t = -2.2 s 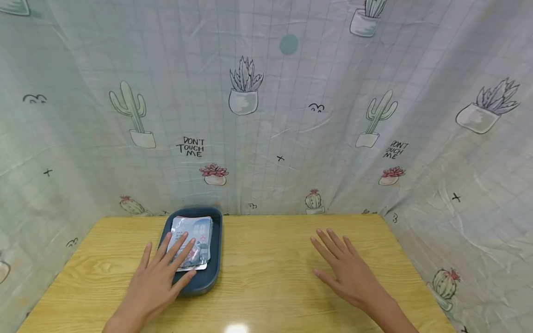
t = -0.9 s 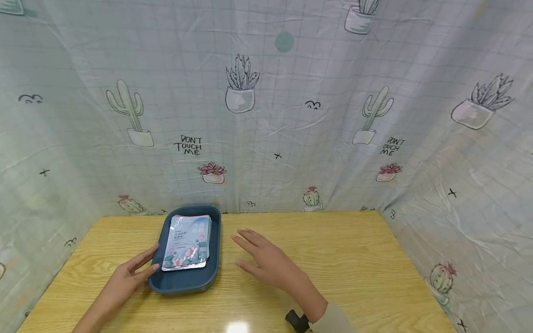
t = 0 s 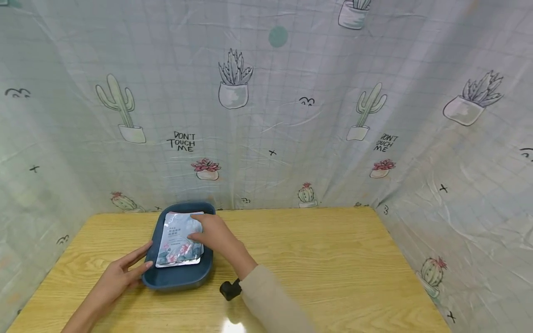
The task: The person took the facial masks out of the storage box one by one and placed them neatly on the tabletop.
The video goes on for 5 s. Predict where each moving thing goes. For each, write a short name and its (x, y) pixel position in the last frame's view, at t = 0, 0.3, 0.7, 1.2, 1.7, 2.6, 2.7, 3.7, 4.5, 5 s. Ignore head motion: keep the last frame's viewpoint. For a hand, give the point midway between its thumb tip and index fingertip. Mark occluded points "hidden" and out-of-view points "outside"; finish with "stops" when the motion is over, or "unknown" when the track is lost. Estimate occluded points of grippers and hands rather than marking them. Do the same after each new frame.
blue floral facial mask packet: (181, 240) (180, 239) (180, 239) (176, 236) (176, 235) (178, 236) (178, 236) (194, 216) (249, 209) (247, 221)
right hand: (187, 228) (186, 228) (184, 230) (184, 231) (184, 230) (189, 225) (188, 228) (199, 208) (254, 203) (254, 214)

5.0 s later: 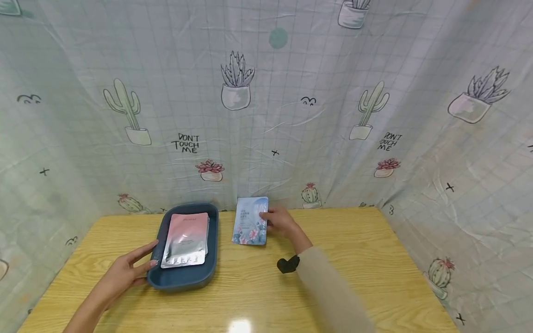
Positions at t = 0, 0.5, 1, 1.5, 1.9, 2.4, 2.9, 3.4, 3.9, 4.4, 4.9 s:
right hand: (257, 214) (257, 221) (258, 222) (260, 226) (260, 225) (262, 217) (244, 208) (233, 207) (216, 214) (204, 218) (194, 218)

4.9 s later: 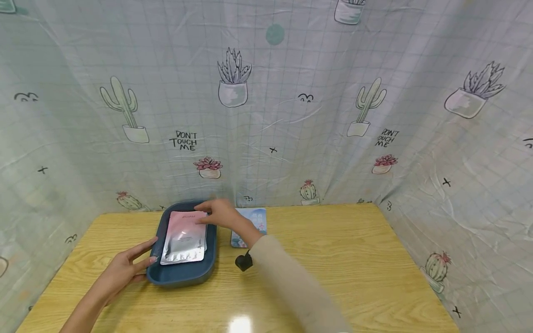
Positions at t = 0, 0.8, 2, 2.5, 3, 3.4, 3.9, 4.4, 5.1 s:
pink and silver facial mask packet: (185, 238) (185, 238) (181, 240) (181, 237) (182, 233) (180, 236) (182, 231) (189, 213) (212, 208)
right hand: (192, 216) (184, 219) (185, 225) (194, 217) (191, 229) (186, 227) (189, 224) (194, 205) (219, 201)

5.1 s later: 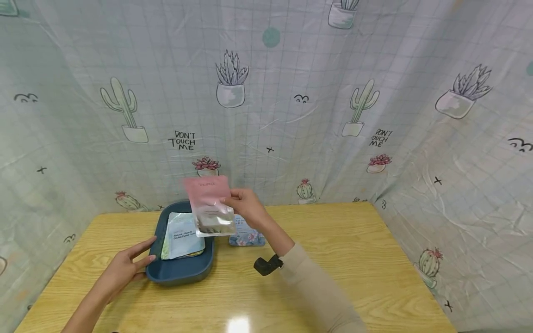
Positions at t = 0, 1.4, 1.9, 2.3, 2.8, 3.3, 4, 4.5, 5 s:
pink and silver facial mask packet: (211, 206) (279, 209) (289, 212) (291, 215) (291, 216) (288, 221) (286, 224) stops
right hand: (217, 199) (285, 204) (296, 208) (297, 208) (298, 210) (297, 214) stops

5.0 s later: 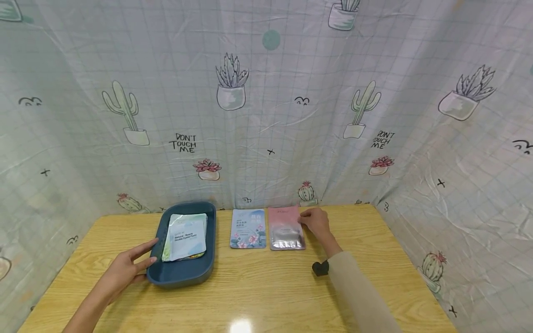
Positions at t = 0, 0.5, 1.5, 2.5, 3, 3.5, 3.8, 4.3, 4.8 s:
right hand: (298, 218) (281, 210) (231, 207) (187, 215) (183, 222) (186, 234) stops

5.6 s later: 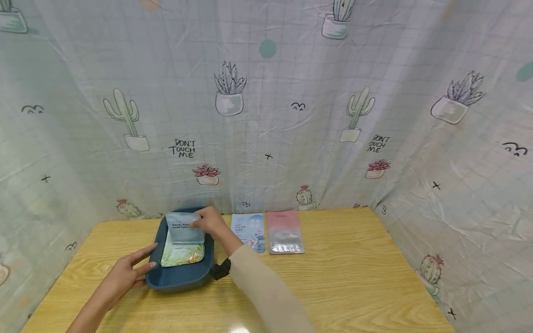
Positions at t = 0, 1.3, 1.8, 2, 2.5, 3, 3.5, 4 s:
pale blue facial mask packet with dark text: (185, 228) (232, 213) (253, 213) (262, 212) (281, 211) (301, 209) (314, 215) (322, 215)
right hand: (188, 221) (234, 205) (262, 214) (265, 211) (285, 205) (306, 206) (321, 209) (329, 210)

